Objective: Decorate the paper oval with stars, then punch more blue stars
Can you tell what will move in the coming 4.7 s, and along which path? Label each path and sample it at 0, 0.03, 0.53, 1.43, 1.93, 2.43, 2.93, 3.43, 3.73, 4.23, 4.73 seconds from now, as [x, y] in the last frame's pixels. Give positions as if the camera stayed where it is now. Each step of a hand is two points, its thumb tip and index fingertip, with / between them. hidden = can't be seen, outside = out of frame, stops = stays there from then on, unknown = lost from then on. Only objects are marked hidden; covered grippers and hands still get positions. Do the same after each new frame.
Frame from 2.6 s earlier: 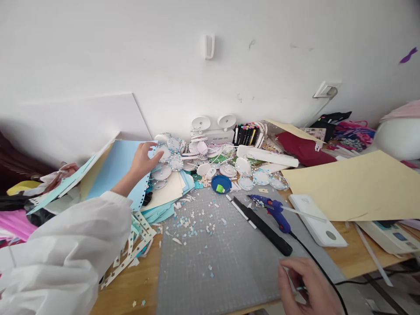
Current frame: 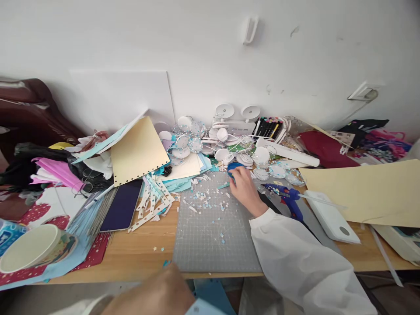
light blue paper sheet with punched edge: [212, 291] [213, 299] [216, 232] [219, 241] [217, 237] [214, 243] [213, 242] [215, 244] [214, 248] [214, 246] [212, 245]
small green craft punch: [233, 174] [233, 174] [243, 175] [217, 188] [216, 197] [214, 200] [212, 204] [209, 210] [208, 211] [208, 209] [211, 204]
right hand: [231, 179]/[226, 176] [231, 178]/[228, 174] [244, 169]/[238, 170] [215, 194]/[214, 185] [212, 207]/[209, 195] [211, 209]/[208, 198] [209, 214]/[207, 204] [209, 215]/[208, 210] [208, 216]/[208, 212] [210, 213]/[206, 210] [207, 210]/[206, 204]

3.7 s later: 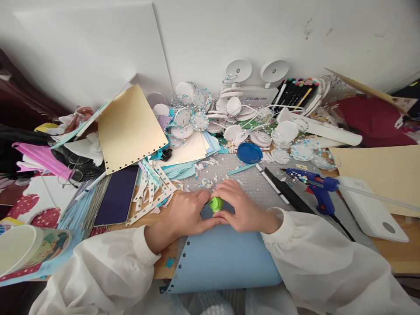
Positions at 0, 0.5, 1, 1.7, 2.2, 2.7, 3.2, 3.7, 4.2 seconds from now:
small green craft punch: [216, 205] [216, 203] [219, 199] [220, 197] [221, 199] [218, 204] [215, 208] [216, 204] [218, 198]
left hand: [223, 220]/[205, 207] [222, 217]/[204, 209] [212, 205]/[203, 209] [211, 204]/[196, 212] [210, 208]/[204, 207] [222, 224]/[210, 204] [220, 225]/[204, 212] [221, 218]/[207, 206] [208, 197]/[203, 204]
right hand: [215, 211]/[215, 206] [218, 207]/[213, 205] [215, 205]/[213, 197] [217, 206]/[214, 194] [218, 206]/[217, 198] [216, 211]/[217, 206] [221, 212]/[214, 211] [218, 208]/[214, 205] [213, 209]/[213, 197]

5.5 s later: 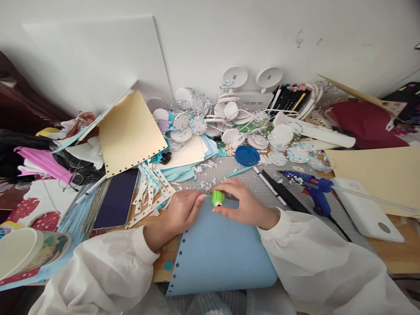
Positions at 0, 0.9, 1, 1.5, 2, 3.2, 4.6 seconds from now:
small green craft punch: [218, 199] [221, 201] [221, 201] [217, 200] [217, 202] [214, 209] [221, 186]
left hand: [203, 197]/[200, 207] [203, 198]/[201, 205] [203, 198]/[201, 206] [204, 198]/[201, 208] [204, 199]/[202, 207] [220, 225]/[205, 213] [212, 205]/[209, 208]
right hand: [212, 210]/[211, 193] [215, 214]/[209, 196] [214, 214]/[210, 198] [210, 215]/[212, 199] [211, 216]/[212, 201] [211, 215]/[215, 212] [215, 194]/[216, 186]

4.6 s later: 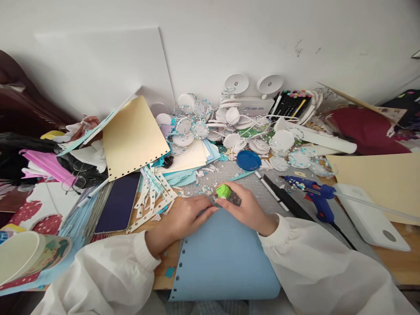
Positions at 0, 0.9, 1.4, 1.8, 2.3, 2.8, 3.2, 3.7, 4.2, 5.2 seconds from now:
light blue paper sheet with punched edge: [224, 256] [224, 257] [223, 259] [225, 258] [225, 262] [223, 261] [222, 263] [225, 263] [224, 263] [228, 265]
small green craft punch: [223, 191] [221, 204] [220, 207] [220, 205] [218, 208] [218, 208] [215, 209] [217, 212] [216, 210] [230, 186]
left hand: [214, 210]/[211, 213] [209, 209]/[215, 206] [208, 208]/[214, 207] [208, 208]/[214, 206] [220, 226]/[218, 200] [219, 223]/[219, 201] [221, 225]/[214, 204] [215, 221]/[206, 213] [215, 218]/[207, 210] [208, 238]/[196, 242]
right hand: [217, 199]/[218, 191] [216, 214]/[216, 202] [215, 220]/[216, 207] [215, 217]/[216, 205] [215, 215]/[216, 210] [217, 213]/[214, 208] [215, 215]/[215, 211] [218, 216]/[219, 215] [218, 213]/[218, 212] [231, 187]/[222, 187]

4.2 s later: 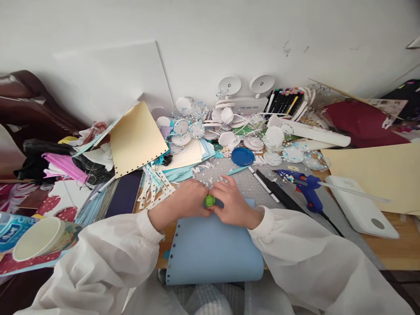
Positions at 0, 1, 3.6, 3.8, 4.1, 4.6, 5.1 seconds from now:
light blue paper sheet with punched edge: [215, 248] [217, 247] hidden [219, 282] [222, 245] [213, 252] [221, 251]
small green craft punch: [209, 201] [219, 178] [234, 180] [242, 177] [247, 188] [214, 210] [191, 196]
left hand: [208, 208]/[201, 202] [200, 224]/[189, 228] unknown
right hand: [210, 204]/[211, 202] [219, 178]/[213, 179] [239, 182]/[231, 182] [248, 176]/[236, 178] [245, 190]/[233, 186] [206, 220]/[211, 212] [213, 209]/[215, 195]

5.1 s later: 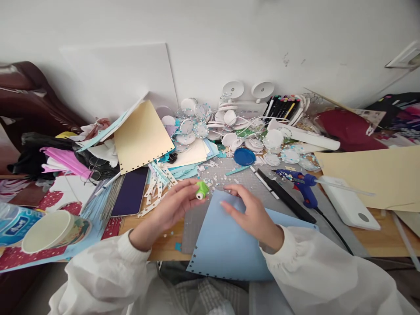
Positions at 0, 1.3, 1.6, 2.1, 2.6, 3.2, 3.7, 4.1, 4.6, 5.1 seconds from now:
light blue paper sheet with punched edge: [231, 241] [220, 229] [221, 230] [218, 236] [216, 235] [217, 234] stops
small green craft punch: [202, 190] [206, 187] [206, 189] [207, 190] [206, 192] [208, 194] [207, 192] stops
left hand: [200, 186]/[203, 185] [205, 186]/[209, 182] [207, 194]/[208, 188] [210, 195]/[208, 188] [210, 198]/[208, 187] [212, 200]/[211, 196] [213, 197]/[204, 200] [215, 195]/[205, 199] [218, 193]/[207, 199] [220, 195]/[210, 201]
right hand: [222, 202]/[223, 191] [215, 188]/[218, 193] [217, 189]/[217, 193] [217, 188]/[216, 191] [216, 193]/[213, 192] [218, 193]/[212, 192] [218, 192]/[212, 190] [217, 191]/[212, 188] stops

